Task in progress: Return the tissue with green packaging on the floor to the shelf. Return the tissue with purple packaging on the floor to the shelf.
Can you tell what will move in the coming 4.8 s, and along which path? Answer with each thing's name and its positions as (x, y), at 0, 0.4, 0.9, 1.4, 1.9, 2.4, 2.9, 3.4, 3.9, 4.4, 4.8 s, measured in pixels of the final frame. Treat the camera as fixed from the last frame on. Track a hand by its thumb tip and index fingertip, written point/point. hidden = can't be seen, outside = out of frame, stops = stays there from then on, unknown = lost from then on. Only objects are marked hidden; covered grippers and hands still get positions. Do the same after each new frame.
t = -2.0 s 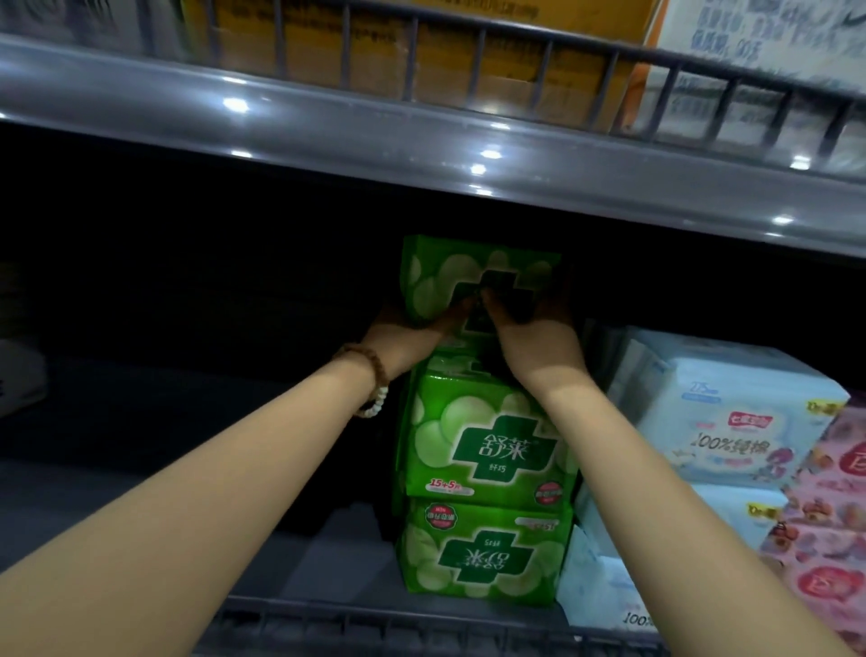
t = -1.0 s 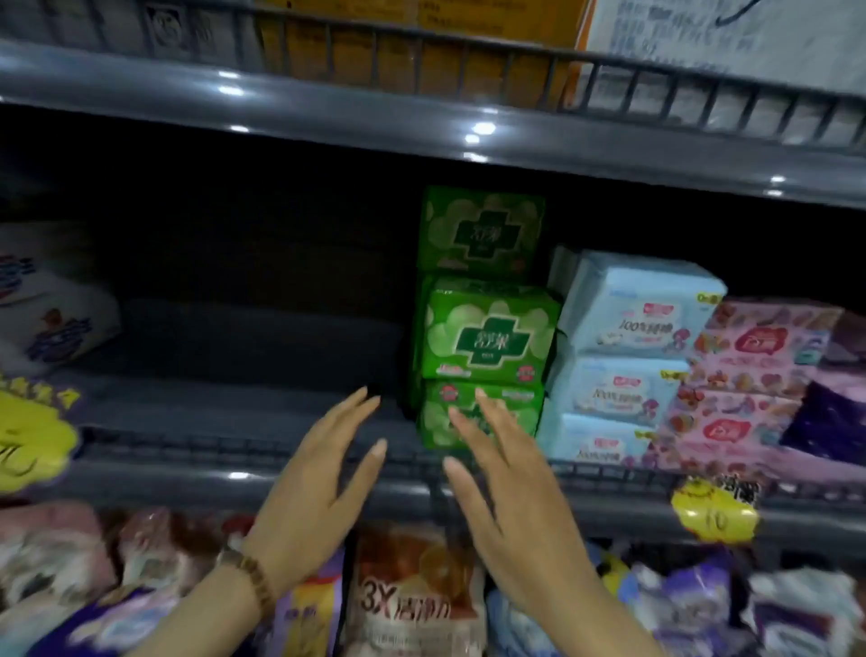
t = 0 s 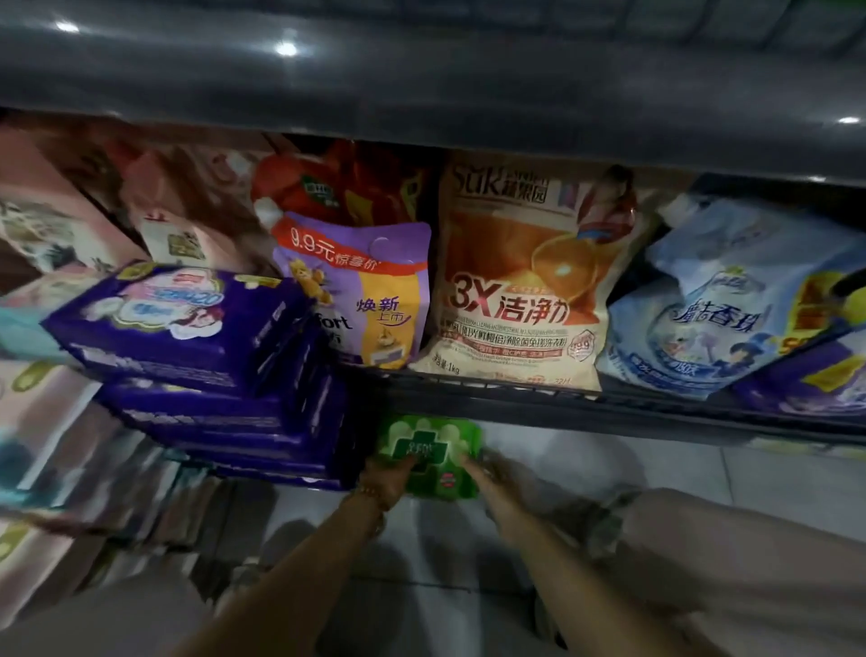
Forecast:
green tissue pack: (430, 455) (453, 468) (511, 476) hidden hidden hidden hidden hidden hidden hidden hidden
purple tissue packs: (183, 325) (183, 325) (183, 325) (183, 325) (183, 325) (183, 325) (183, 325) (183, 325) (201, 332) (211, 325) (260, 352)
left hand: (415, 461)/(390, 459) (447, 449)/(391, 459) (488, 475)/(413, 431) unknown
right hand: (454, 451)/(465, 464) (468, 471)/(470, 474) (565, 512)/(587, 483) unknown

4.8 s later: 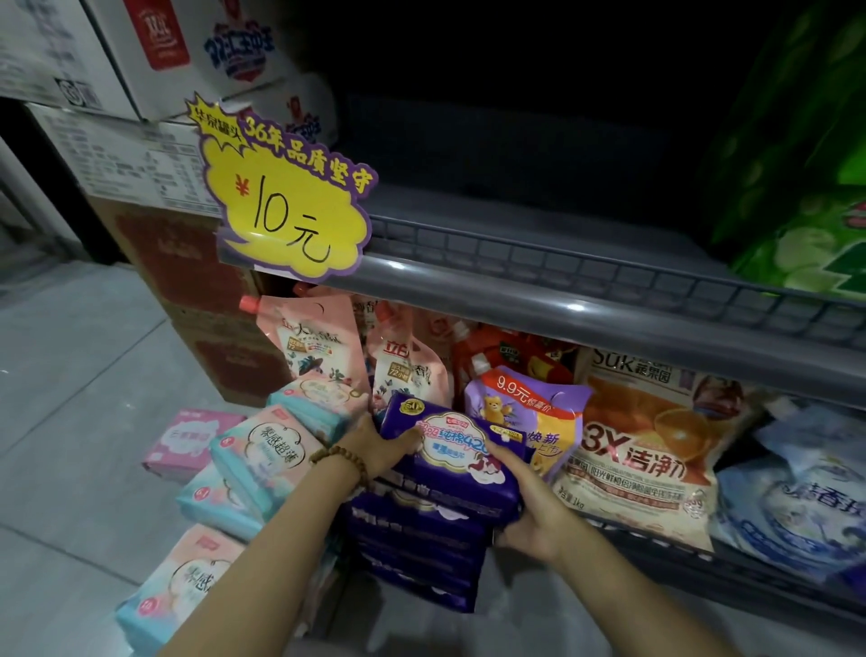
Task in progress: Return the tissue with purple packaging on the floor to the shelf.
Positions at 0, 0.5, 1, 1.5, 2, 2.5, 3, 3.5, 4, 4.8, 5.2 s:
purple tissue packs: (449, 458) (482, 474) (750, 360) (634, 116) (605, 186) (616, 166) (627, 157) (637, 172) stops
purple tissue packs: (419, 531) (419, 531) (419, 531) (419, 531) (419, 531) (419, 531) (419, 531) (419, 531) (423, 508) (458, 512) (482, 459)
left hand: (422, 428)/(382, 420) (447, 448)/(413, 439) (629, 347)/(551, 223) (595, 140)/(551, 82) (571, 205)/(569, 106) (599, 171)/(584, 100) (596, 153)/(574, 75) (454, 416)/(444, 384) (403, 471)/(357, 462) (424, 478)/(412, 477) (443, 469)/(423, 455)
right hand: (478, 451)/(464, 468) (513, 475)/(498, 474) (798, 420)/(713, 324) (658, 197)/(749, 48) (639, 220)/(637, 144) (632, 181)/(648, 121) (639, 174)/(657, 119) (535, 441)/(530, 373) (456, 507)/(472, 515) (488, 517)/(502, 508) (483, 472)/(481, 455)

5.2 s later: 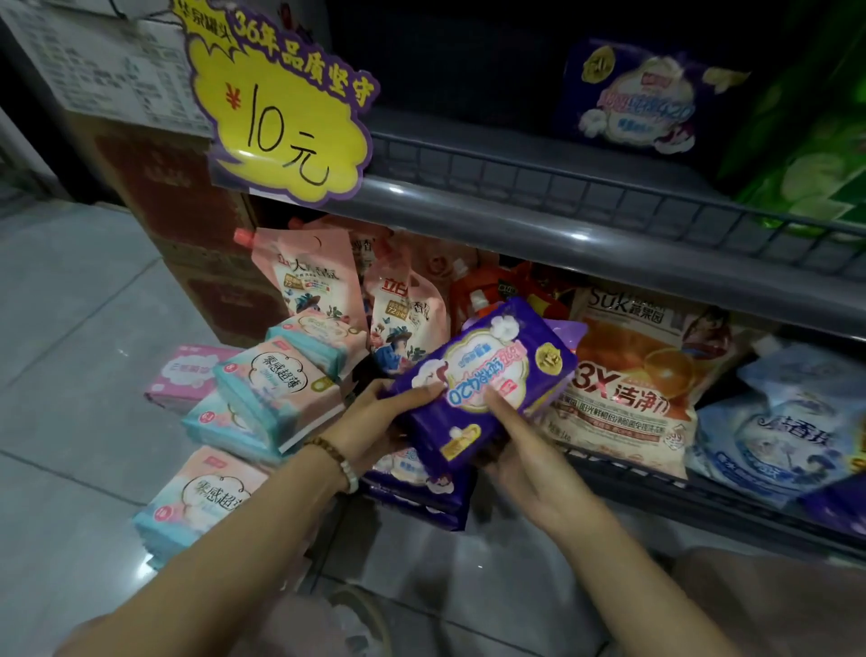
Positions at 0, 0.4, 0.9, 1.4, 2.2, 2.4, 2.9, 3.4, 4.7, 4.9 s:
purple tissue packs: (480, 382) (451, 427) (422, 445) (433, 454) outside (830, 65) (670, 104) (652, 132) (653, 151) (653, 151)
purple tissue packs: (417, 507) (417, 507) (417, 507) hidden hidden hidden hidden hidden (426, 479) (423, 481)
left hand: (442, 393)/(421, 385) (439, 400)/(399, 373) (393, 414)/(363, 432) (410, 432)/(397, 452) (849, 257)/(735, 102) (773, 125)/outside (618, 152)/(577, 40) (620, 135)/(615, 31) (404, 467)/(372, 450) (402, 468)/(372, 453)
right hand: (481, 394)/(478, 382) (478, 409)/(470, 408) (457, 425)/(461, 448) (455, 447)/(454, 455) outside (821, 176)/outside (679, 168)/(785, 30) (723, 108)/(696, 82) (462, 491)/(469, 491) (433, 482)/(464, 487)

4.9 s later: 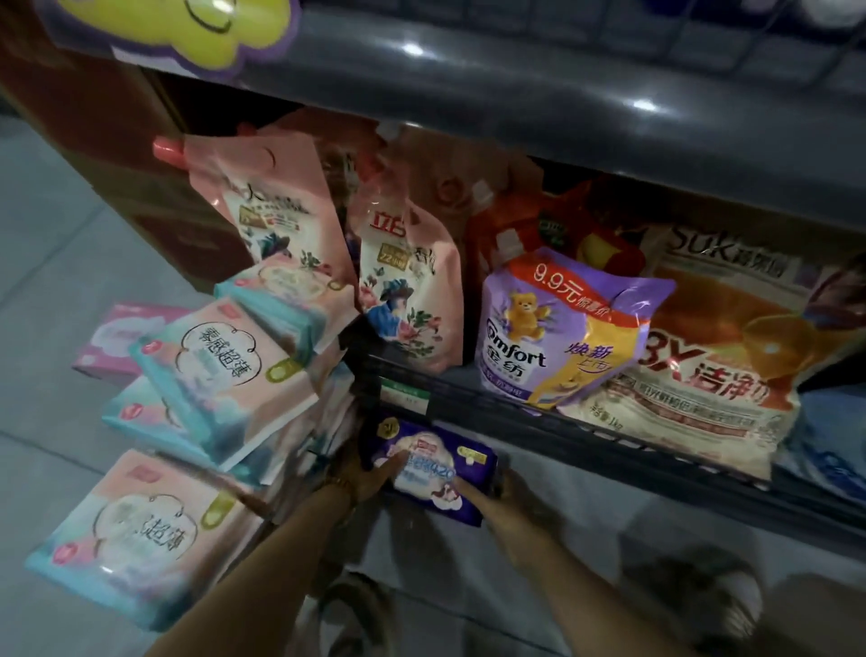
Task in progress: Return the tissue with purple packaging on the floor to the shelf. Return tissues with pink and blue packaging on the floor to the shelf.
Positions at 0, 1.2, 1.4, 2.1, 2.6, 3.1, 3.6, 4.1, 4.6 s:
purple tissue packs: (430, 470) (614, 525) outside hidden outside outside outside stops
left hand: (405, 453)/(370, 430) (595, 521)/(531, 441) outside/(766, 392) unknown
right hand: (442, 479)/(481, 471) (675, 584)/(656, 486) outside unknown

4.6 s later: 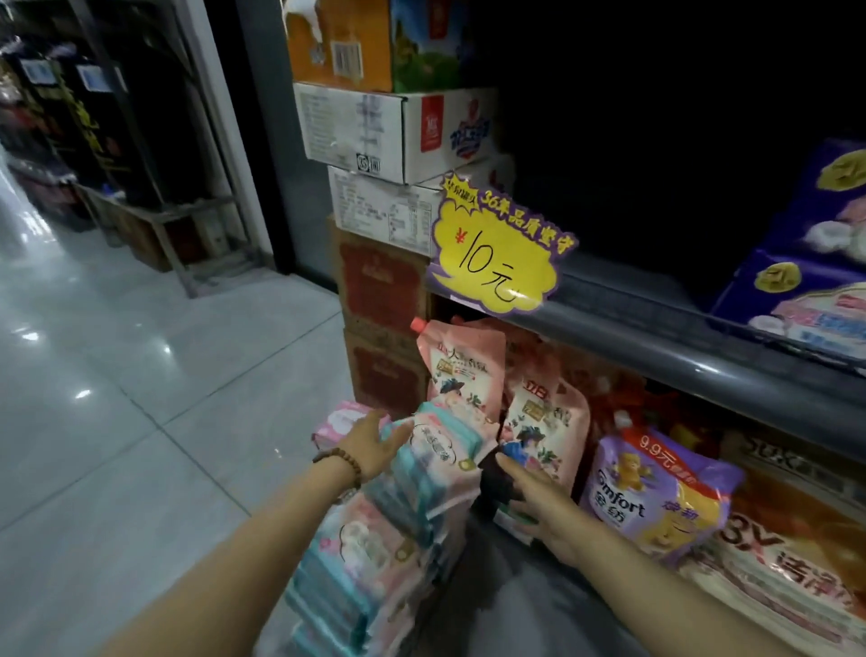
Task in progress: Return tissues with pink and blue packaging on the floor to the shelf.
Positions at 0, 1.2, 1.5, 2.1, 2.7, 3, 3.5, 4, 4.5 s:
pink and blue tissue pack: hidden (430, 471) (397, 445) (384, 379) (411, 443) (405, 456) (452, 359) (574, 126) (546, 216)
pink and blue tissue pack: (444, 440) (453, 412) (483, 395) (467, 431) stops
pink and blue tissue pack: (389, 483) (389, 483) (389, 483) (389, 483) (389, 483) (384, 488) (509, 387) (655, 118) (563, 176)
left hand: (411, 420)/(386, 409) (426, 442)/(405, 422) (393, 415)/(386, 422) (379, 352)/(365, 373) (415, 407)/(401, 432) (403, 425)/(389, 450) (439, 315)/(443, 310) (550, 93)/(543, 49) (515, 155)/(516, 147)
right hand: (495, 465)/(497, 478) (462, 399)/(461, 419) (493, 390)/(490, 401) (469, 418)/(468, 430) (473, 438)/(457, 469) (424, 448)/(420, 480) (456, 366)/(516, 362) (584, 157)/(657, 104) (554, 230)/(605, 159)

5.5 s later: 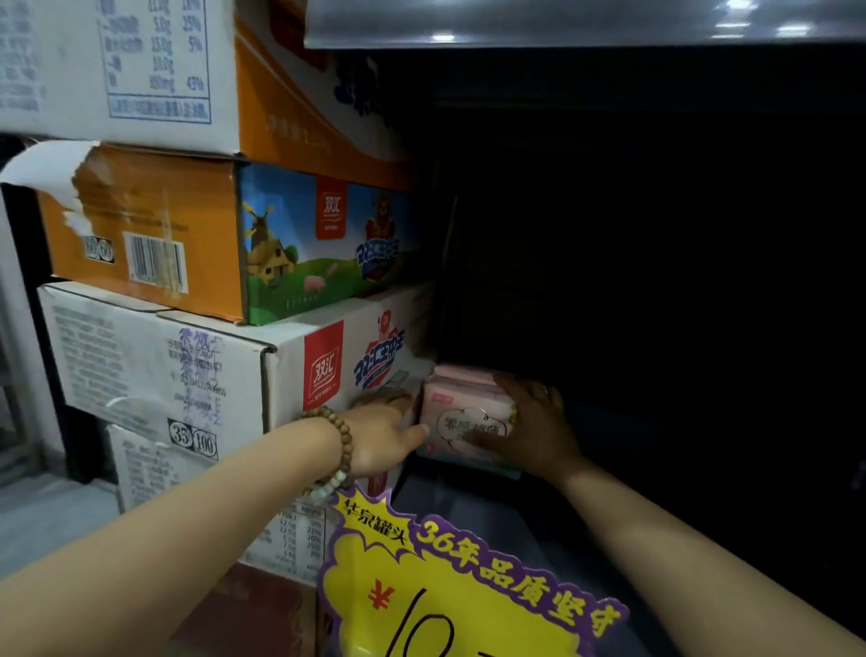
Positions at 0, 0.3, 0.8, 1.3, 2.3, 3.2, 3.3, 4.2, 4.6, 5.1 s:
pink and blue tissue pack: (470, 424) (478, 428) (484, 447) (484, 447) (484, 447) (484, 447) (484, 447) (484, 447) hidden hidden
pink and blue tissue pack: (470, 377) (478, 379) (544, 431) (544, 431) (544, 431) (544, 431) (544, 431) (544, 431) hidden hidden
pink and blue tissue pack: hidden hidden hidden outside outside outside outside outside (623, 487) (503, 466)
pink and blue tissue pack: hidden hidden hidden hidden outside outside outside hidden outside (500, 396)
left hand: (432, 419)/(414, 385) (437, 421)/(411, 385) outside outside outside outside outside outside (687, 488)/(628, 491) (477, 489)/(479, 366)
right hand: (469, 435)/(497, 373) (500, 404)/(520, 363) outside outside outside outside outside unknown

